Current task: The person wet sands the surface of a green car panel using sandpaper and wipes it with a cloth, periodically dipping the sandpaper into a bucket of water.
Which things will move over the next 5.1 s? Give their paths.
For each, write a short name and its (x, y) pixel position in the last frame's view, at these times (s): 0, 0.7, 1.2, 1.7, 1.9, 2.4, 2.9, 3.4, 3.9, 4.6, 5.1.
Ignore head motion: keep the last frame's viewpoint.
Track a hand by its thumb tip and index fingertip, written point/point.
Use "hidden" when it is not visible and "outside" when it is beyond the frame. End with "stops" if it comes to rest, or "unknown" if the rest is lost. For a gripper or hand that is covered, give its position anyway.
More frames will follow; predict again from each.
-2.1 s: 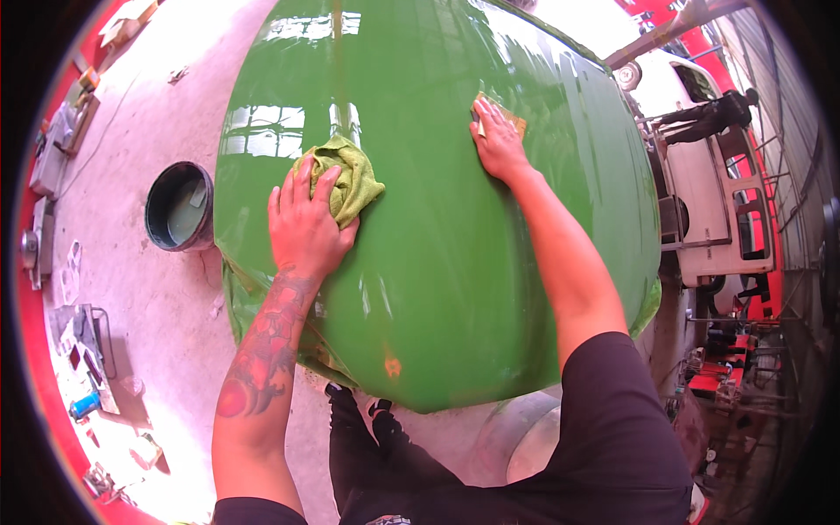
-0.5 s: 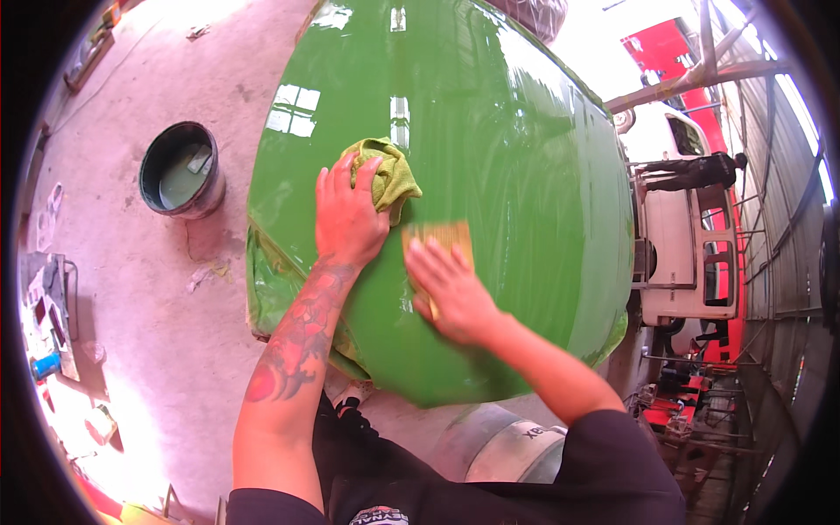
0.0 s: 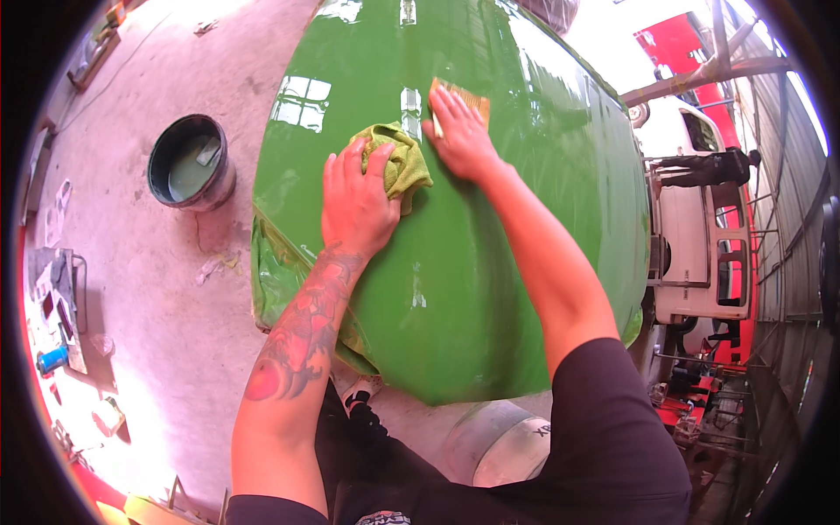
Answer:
green cloth: (396, 160) (395, 159) (383, 165) (385, 162) (385, 162) (384, 164) (383, 165) (379, 165) (372, 166) (365, 161) (362, 153)
yellow sandpaper: (459, 109) (485, 118) (506, 239) (489, 310) (503, 194) (519, 321) (541, 166) (558, 193) (541, 340) (545, 362) (545, 300)
right hand: (423, 135)/(433, 100) (445, 141)/(460, 109) (484, 264)/(488, 225) (467, 326)/(472, 285) (481, 217)/(487, 178) (494, 335)/(503, 297) (515, 182)/(524, 155) (537, 207)/(546, 181) (513, 354)/(530, 321) (512, 376)/(538, 346) (506, 303)/(534, 280)

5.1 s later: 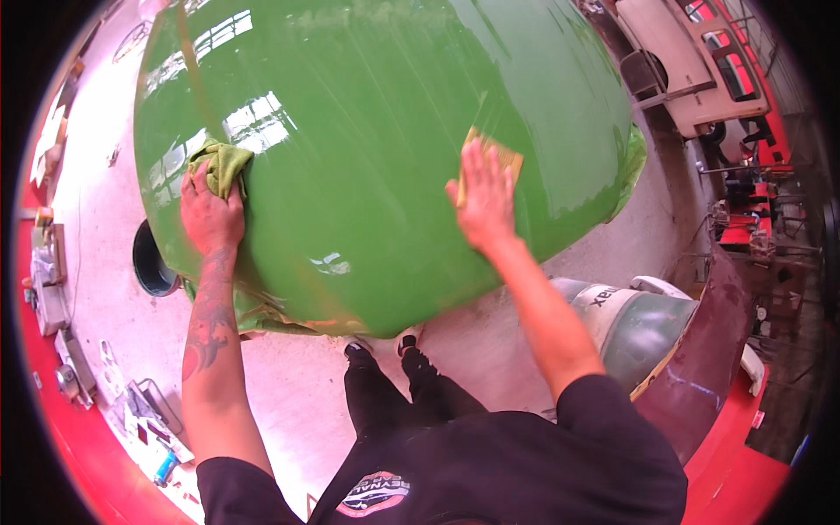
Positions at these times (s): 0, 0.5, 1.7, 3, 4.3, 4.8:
green cloth: (222, 165) (227, 157) (215, 147) (207, 158) (233, 190) (320, 226)
yellow sandpaper: (490, 165) (523, 202) hidden (495, 232) (494, 252) (406, 255)
left hand: (231, 178)/(206, 158) (249, 172)/(216, 139) (234, 174)/(204, 127) (225, 186)/(197, 140) (254, 196)/(228, 194) (328, 245)/(315, 229)
right hand: (446, 192)/(464, 152) (476, 196)/(510, 176) unknown

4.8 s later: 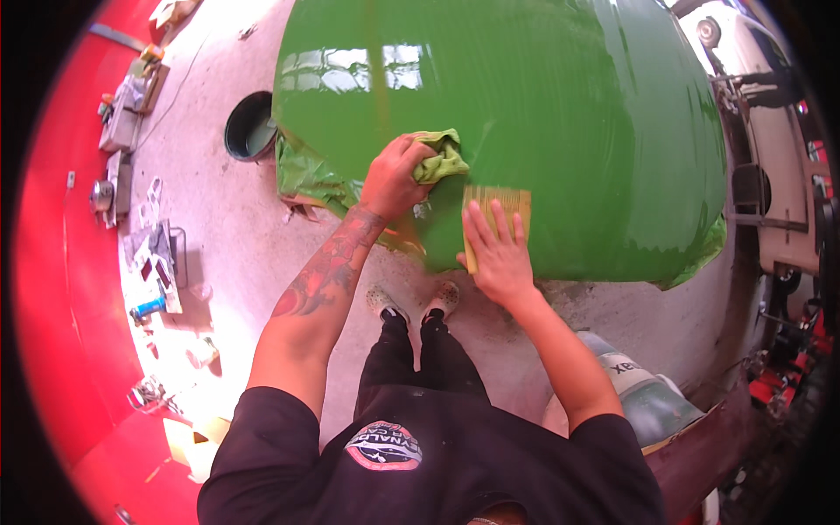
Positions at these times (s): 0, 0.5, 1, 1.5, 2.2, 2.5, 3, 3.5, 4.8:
green cloth: (440, 156) (379, 99) (384, 97) (394, 95) (378, 99) (386, 95) (388, 96) (387, 100) (391, 108)
yellow sandpaper: (496, 222) (466, 244) (464, 245) (448, 228) (447, 245) (411, 152) (407, 154) (458, 237) (448, 239)
left hand: (436, 176)/(435, 155) (389, 120)/(384, 84) (383, 124)/(378, 78) (390, 123)/(383, 76) (362, 128)/(375, 87) (364, 124)/(379, 84) (365, 121)/(378, 81) (362, 124)/(376, 82) (359, 116)/(370, 79)
right hand: (465, 247)/(474, 204) (447, 278)/(434, 242) (470, 279)/(436, 255) (453, 266)/(422, 242) (445, 274)/(418, 248) (400, 198)/(381, 162) (401, 197)/(379, 165) (473, 285)/(440, 261) (459, 274)/(427, 253)

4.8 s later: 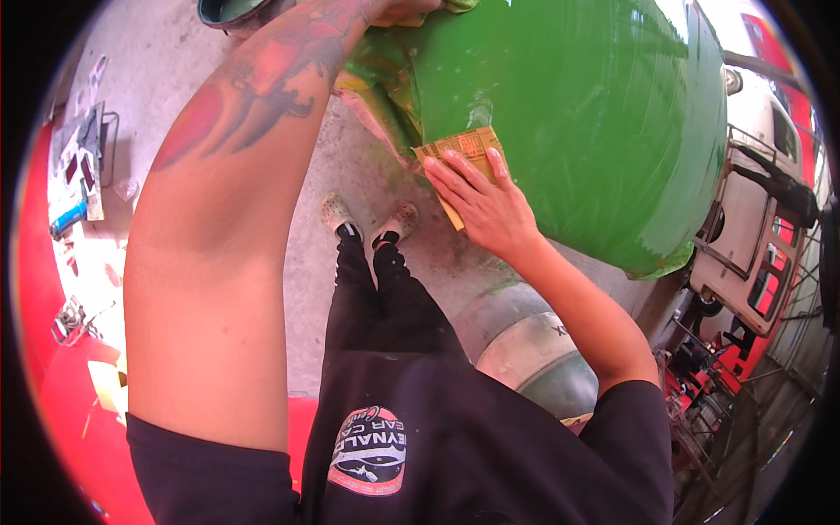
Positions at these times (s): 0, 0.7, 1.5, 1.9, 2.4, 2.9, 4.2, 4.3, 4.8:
green cloth: (459, 5) (451, 4) outside outside outside outside outside outside outside
yellow sandpaper: (463, 168) (531, 209) (488, 196) (483, 196) (485, 116) outside (512, 105) (506, 191) (613, 0)
left hand: outside outside outside (444, 24)/outside (429, 25)/outside (431, 33)/outside outside stops
right hand: (466, 210)/(435, 178) (516, 234)/(501, 203) (487, 224)/(455, 199) (460, 225)/(451, 182) (452, 158)/(454, 108) outside (459, 135)/(490, 84) (461, 208)/(485, 162) outside

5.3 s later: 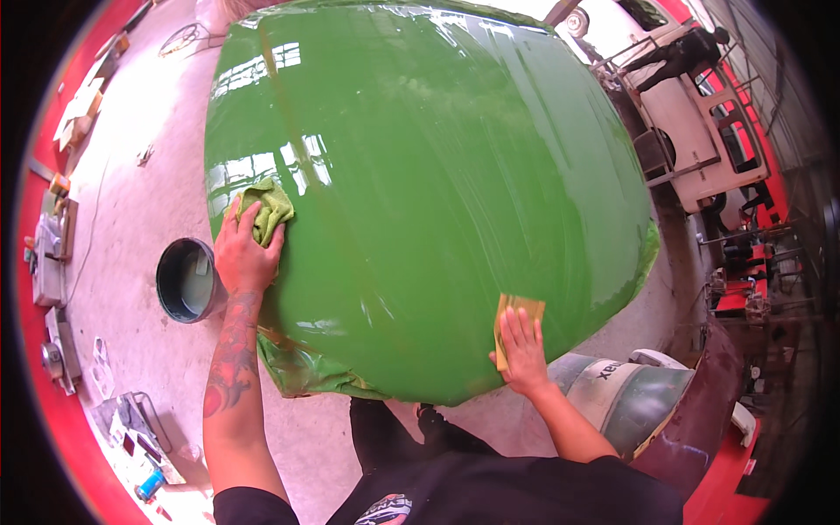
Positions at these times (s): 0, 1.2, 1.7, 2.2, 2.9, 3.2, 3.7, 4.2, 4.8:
green cloth: (268, 211) (255, 223) (254, 221) (256, 211) (368, 264) (356, 214) (240, 467) (312, 512) (347, 507)
yellow sandpaper: (518, 324) (562, 292) (531, 157) (550, 312) (427, 346) (367, 248) (342, 215) (247, 171) (433, 350)
left hand: (274, 229)/(254, 206) (262, 240)/(244, 217) (259, 240)/(242, 215) (268, 231)/(248, 207) (373, 281)/(367, 262) (347, 226)/(333, 204) (230, 454)/(229, 457) (299, 502)/(298, 504) (336, 498)/(332, 499)
right hand: (490, 350)/(502, 310) (530, 300)/(556, 273) (502, 162)/(521, 144) (512, 323)/(538, 295) (433, 374)/(403, 349) (351, 289)/(348, 251) (327, 263)/(318, 213) (241, 212)/(234, 170) (451, 372)/(410, 362)

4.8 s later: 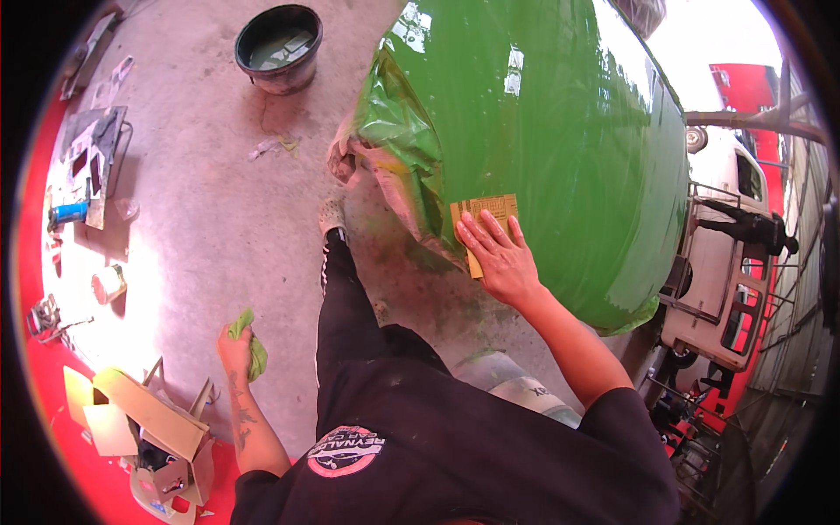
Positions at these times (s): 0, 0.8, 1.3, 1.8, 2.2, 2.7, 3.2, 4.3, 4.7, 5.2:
green cloth: (249, 345) (258, 358) (247, 343) (242, 329) (253, 341) (288, 402) (289, 400) (221, 279) (235, 317) (223, 249)
yellow sandpaper: (486, 228) (442, 99) outside outside (462, 119) (478, 240) (474, 170) (475, 6) (477, 194) outside
left hand: (246, 328)/(240, 327) (253, 345)/(248, 344) (243, 329)/(240, 329) (240, 312)/(235, 314) (253, 327)/(248, 326) (284, 386)/(278, 385) (285, 386)/(279, 385) (222, 265)/(219, 265) (239, 301)/(234, 301) (226, 229)/(223, 233)
right hand: (480, 261)/(460, 223) (449, 141)/(415, 98) (446, 1)/outside (415, 4)/outside (433, 159)/(439, 112) (477, 271)/(454, 241) (449, 208)/(450, 163) (438, 23)/outside (450, 227)/(454, 183) outside

